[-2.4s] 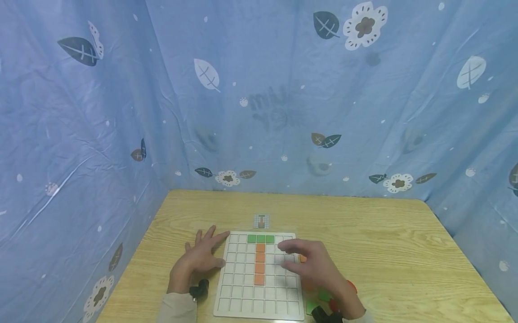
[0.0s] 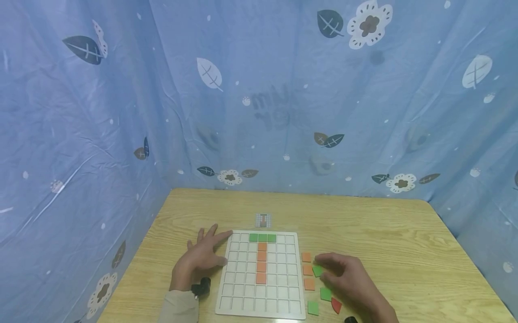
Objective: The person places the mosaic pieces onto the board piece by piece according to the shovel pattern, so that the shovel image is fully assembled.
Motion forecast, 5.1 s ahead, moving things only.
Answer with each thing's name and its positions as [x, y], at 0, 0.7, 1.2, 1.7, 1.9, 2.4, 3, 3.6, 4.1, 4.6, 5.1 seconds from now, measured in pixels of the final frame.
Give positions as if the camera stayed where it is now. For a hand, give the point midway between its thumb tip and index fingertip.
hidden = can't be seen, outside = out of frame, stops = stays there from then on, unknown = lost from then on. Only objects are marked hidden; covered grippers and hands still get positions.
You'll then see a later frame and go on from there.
green square tile: [318, 271] [317, 271] [318, 271] [318, 267] [316, 266] [296, 264] [270, 271] [253, 285] [250, 290] stops
right hand: [319, 271] [320, 273] [319, 273] [320, 269] [320, 267] [299, 264] [273, 273] [253, 288] [251, 292] stops

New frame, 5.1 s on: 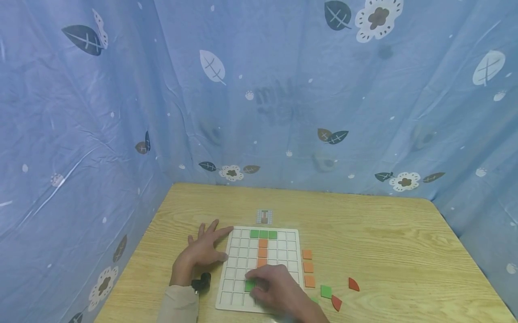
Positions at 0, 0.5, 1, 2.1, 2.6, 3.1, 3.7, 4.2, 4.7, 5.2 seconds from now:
right hand: [250, 288] [262, 272] [287, 247] [309, 244] [309, 252] stops

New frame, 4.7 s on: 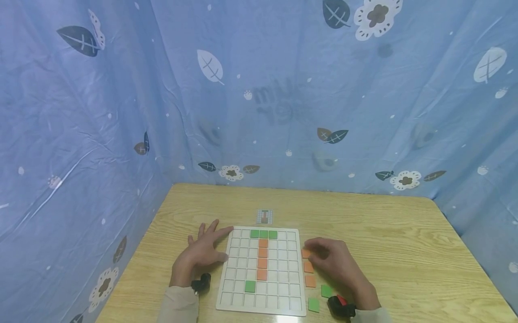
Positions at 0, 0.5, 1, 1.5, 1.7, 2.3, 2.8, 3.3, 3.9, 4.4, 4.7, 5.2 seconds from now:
orange square tile: [307, 254] [306, 250] [297, 252] [279, 258] [275, 259] [265, 262] [255, 270] [252, 274] stops
right hand: [309, 254] [309, 251] [300, 253] [284, 259] [278, 261] [269, 262] [256, 272] [252, 274] [250, 275] [254, 270] [268, 258] [289, 252]

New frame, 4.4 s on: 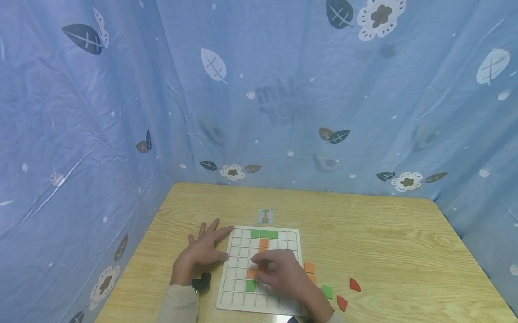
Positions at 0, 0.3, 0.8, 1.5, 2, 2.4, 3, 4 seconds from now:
right hand: [255, 270] [269, 258] [290, 252] [305, 258] [309, 264] stops

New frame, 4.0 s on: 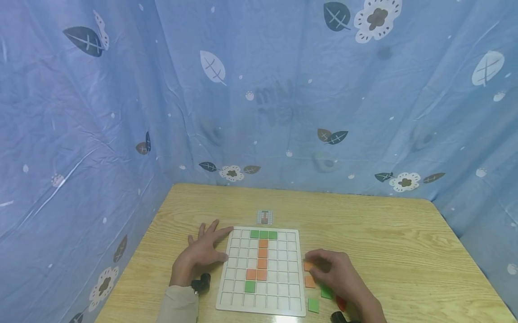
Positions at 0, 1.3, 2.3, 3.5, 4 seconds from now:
orange square tile: [308, 266] [292, 265] [273, 274] stops
right hand: [309, 267] [295, 266] [274, 277] [273, 275] [290, 259]

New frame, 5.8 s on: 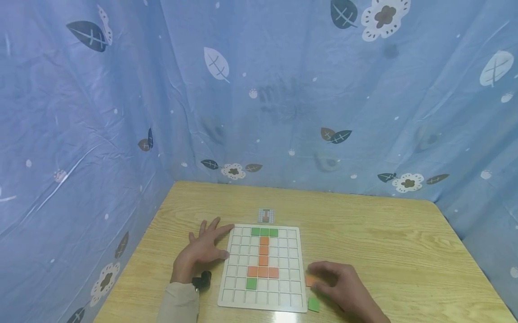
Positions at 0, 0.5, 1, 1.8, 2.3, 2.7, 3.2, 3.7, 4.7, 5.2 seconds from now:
orange square tile: [311, 280] [310, 280] [310, 279] [306, 272] [295, 269] [285, 272] [275, 275] [267, 281] [263, 286] [261, 286]
right hand: [311, 281] [311, 282] [311, 282] [308, 274] [297, 271] [288, 273] [277, 277] [269, 283] [263, 289] [261, 290]

